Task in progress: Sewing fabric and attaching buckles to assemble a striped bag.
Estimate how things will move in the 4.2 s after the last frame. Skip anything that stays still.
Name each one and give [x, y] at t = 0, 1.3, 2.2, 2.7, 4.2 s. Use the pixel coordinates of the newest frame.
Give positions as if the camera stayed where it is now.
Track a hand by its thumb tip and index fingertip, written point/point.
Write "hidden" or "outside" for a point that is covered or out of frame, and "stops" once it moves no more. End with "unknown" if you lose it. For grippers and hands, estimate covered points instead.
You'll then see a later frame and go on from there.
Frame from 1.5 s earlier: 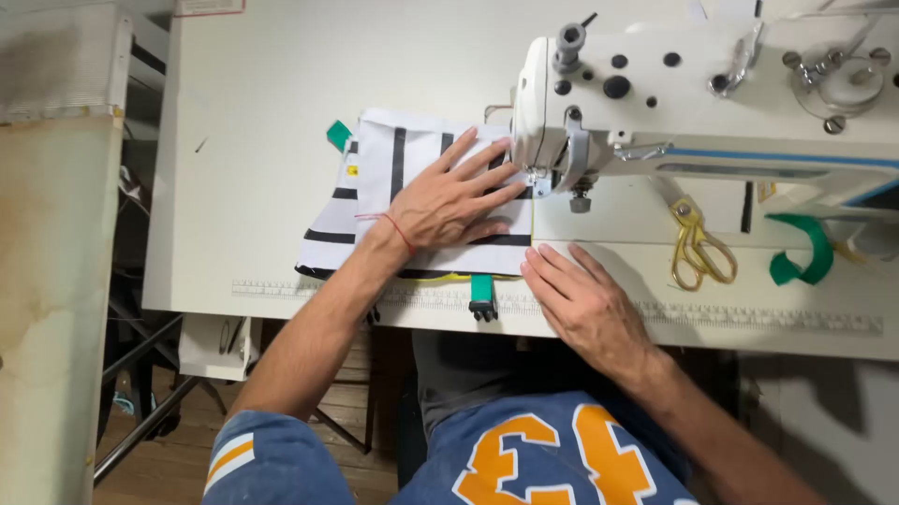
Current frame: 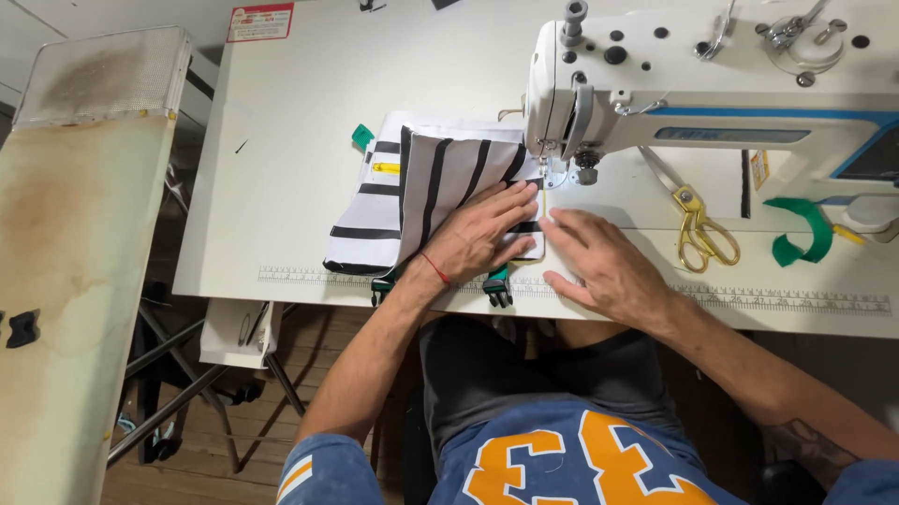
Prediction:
black and white striped fabric bag with green buckle straps: [435, 199] [438, 166] [441, 144] [441, 139] [437, 123]
left hand: [535, 242]/[542, 209] [536, 216]/[544, 185] [532, 200]/[538, 187] [533, 204]/[533, 194] [530, 175]/[534, 171]
right hand: [543, 274]/[542, 226] [542, 253]/[536, 227] [546, 228]/[543, 201] [563, 216]/[552, 193] [631, 256]/[627, 227]

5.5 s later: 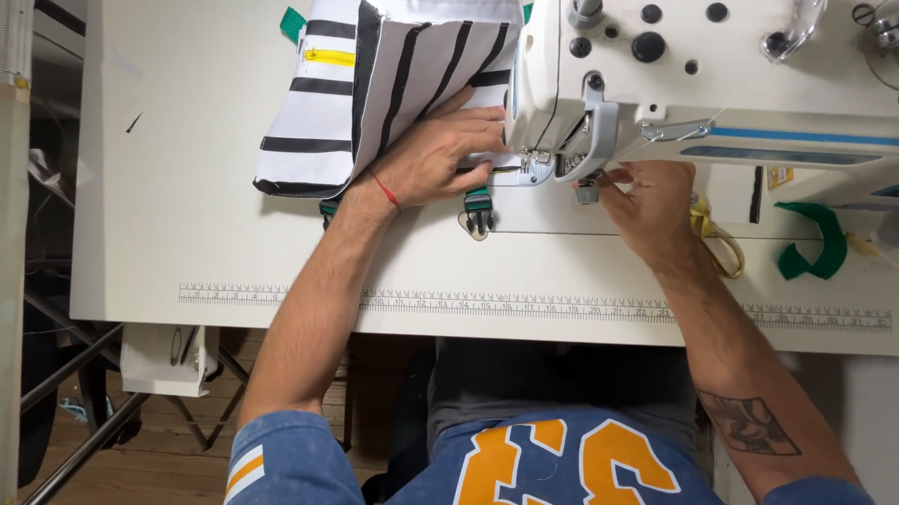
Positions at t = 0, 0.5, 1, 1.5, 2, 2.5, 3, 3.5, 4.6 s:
black and white striped fabric bag with green buckle straps: [388, 87] [387, 90] [391, 202] [417, 240] [414, 240] [413, 229] [403, 219] [405, 218] [405, 203]
left hand: [485, 164]/[507, 161] [493, 167]/[504, 161] [476, 212]/[504, 165] [458, 266]/[528, 168] [479, 261]/[517, 178] [486, 315]/[481, 294] [467, 257]/[458, 264] [488, 246]/[468, 239] [488, 254]/[488, 237]
right hand: [596, 175]/[584, 170] [593, 173]/[613, 186] [537, 260]/[533, 236] [510, 260]/[516, 210] [509, 258]/[518, 215] [517, 221]/[501, 215] [519, 293]/[506, 265] [512, 291]/[495, 251] [506, 286]/[496, 257]

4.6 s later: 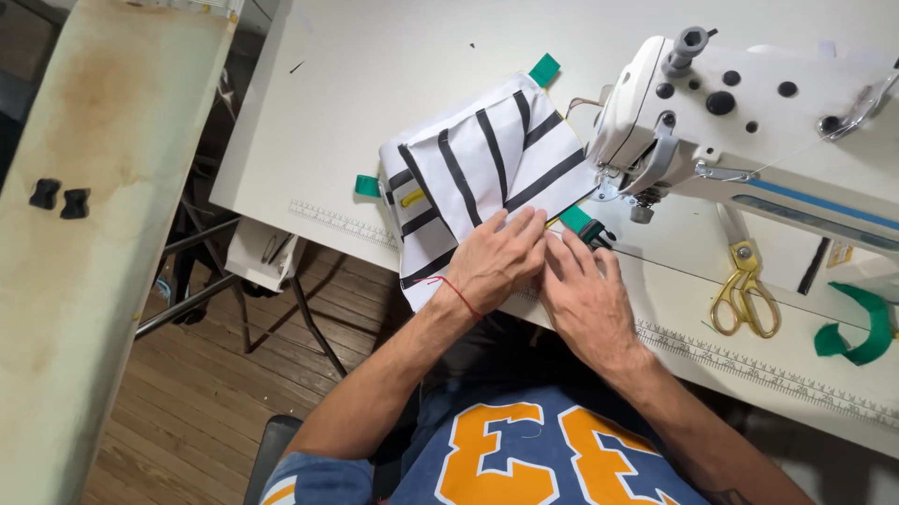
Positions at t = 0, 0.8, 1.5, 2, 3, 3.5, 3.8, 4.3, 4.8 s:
black and white striped fabric bag with green buckle straps: [480, 187] [479, 183] [479, 180] [477, 190] [479, 200] [479, 201] [484, 202] [494, 235] [501, 235]
left hand: [536, 249]/[540, 235] [533, 228]/[538, 218] [532, 246]/[534, 231] [538, 220]/[530, 230] [518, 230]/[575, 203] [521, 229]/[576, 202] [522, 229]/[571, 199] [559, 238]/[592, 194] [556, 241]/[587, 191]
right hand: [543, 279]/[542, 252] [569, 255]/[555, 233] [566, 267]/[556, 247] [544, 252]/[553, 222] [543, 253]/[552, 220] [541, 254]/[554, 219] [542, 251]/[558, 216] [573, 252]/[579, 225] [576, 246]/[584, 219]

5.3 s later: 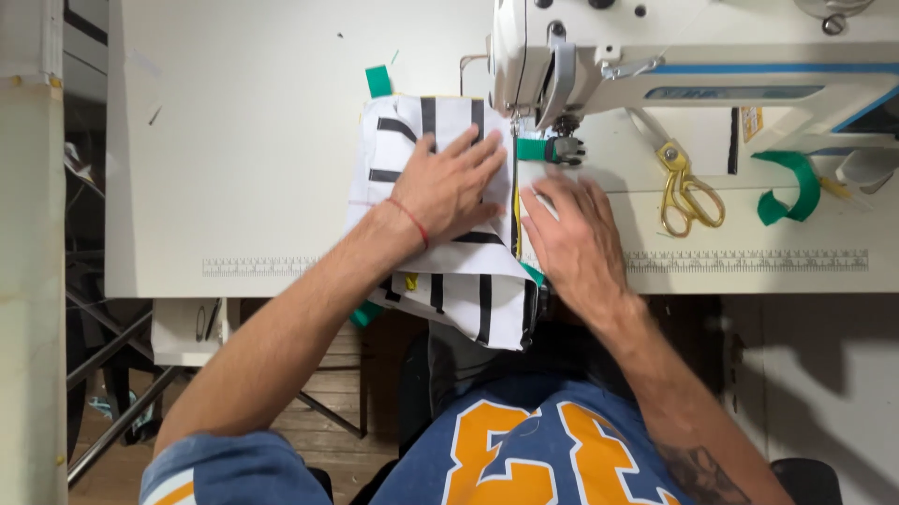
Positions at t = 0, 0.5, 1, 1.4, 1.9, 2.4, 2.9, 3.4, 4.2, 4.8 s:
left hand: [501, 211]/[508, 150] [473, 205]/[479, 199] [480, 198]/[525, 202] [495, 188]/[527, 203] [505, 218]/[499, 209] [510, 248]/[507, 217] [497, 284]/[511, 215] [506, 283]/[512, 243] [496, 280]/[507, 267] [504, 231]/[515, 185]
right hand: [520, 216]/[526, 194] [504, 233]/[523, 240] [533, 245]/[530, 229] [519, 245]/[522, 246] [514, 244]/[523, 255] [527, 287]/[539, 252] [539, 277]/[522, 270] [532, 277]/[517, 269] [547, 256]/[507, 228] [538, 273]/[507, 236]

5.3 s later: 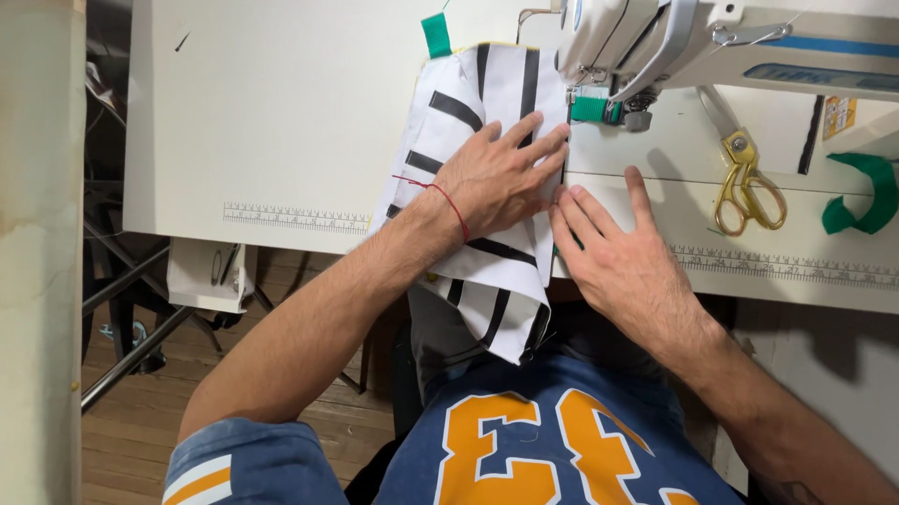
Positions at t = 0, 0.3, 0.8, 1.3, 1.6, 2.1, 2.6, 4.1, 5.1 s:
black and white striped fabric bag with green buckle straps: [485, 194] [483, 184] [484, 165] [483, 157] [486, 149] [488, 135] [486, 121] [485, 96] [488, 86]
left hand: [542, 205]/[571, 146] [544, 194]/[572, 135] [554, 175]/[565, 119] [555, 174]/[559, 116] [555, 170]/[559, 113] [548, 180]/[569, 145] [554, 182]/[567, 144] [549, 203]/[554, 168] [546, 193]/[560, 157]
right hand: [577, 252]/[554, 213] [584, 245]/[557, 203] [579, 235]/[561, 180] [586, 245]/[563, 194] [580, 245]/[566, 188] [583, 230]/[566, 178] [581, 216]/[566, 160] [581, 218]/[564, 186] [583, 197]/[567, 167]

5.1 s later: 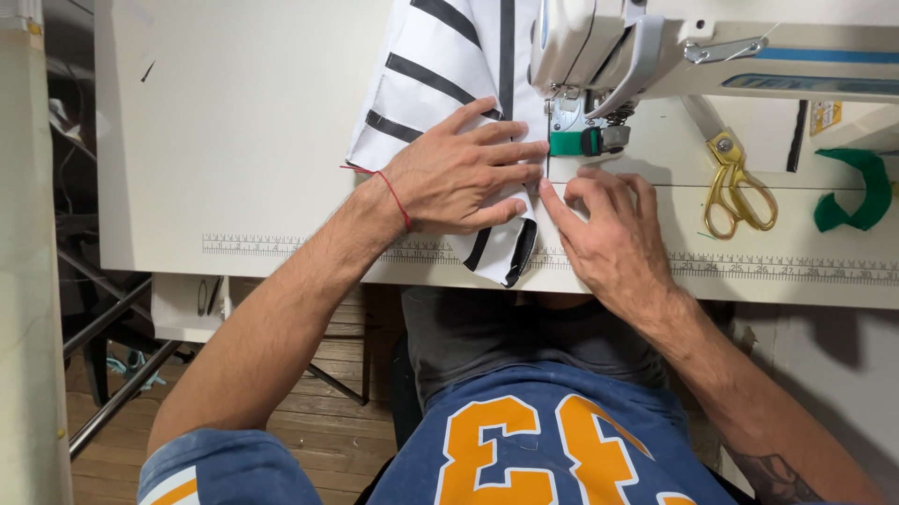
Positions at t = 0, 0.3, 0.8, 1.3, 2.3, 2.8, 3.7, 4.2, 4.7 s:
black and white striped fabric bag with green buckle straps: [459, 102] [459, 96] [458, 79] [456, 67] [449, 55] [446, 53] [451, 41] [435, 44] [427, 106]
left hand: [525, 209]/[538, 169] [524, 199]/[539, 158] [527, 177]/[534, 144] [523, 168]/[536, 136] [510, 155]/[527, 134] [513, 143]/[533, 121] [518, 109]/[516, 120] [495, 96]/[536, 83] [506, 152]/[524, 94]
right hand: [564, 209]/[546, 180] [563, 204]/[546, 172] [551, 193]/[544, 156] [550, 182]/[545, 142] [832, 238]/[897, 191] [821, 230]/outside [628, 156]/[641, 117] [615, 121]/[612, 121] [611, 142]/[621, 127]

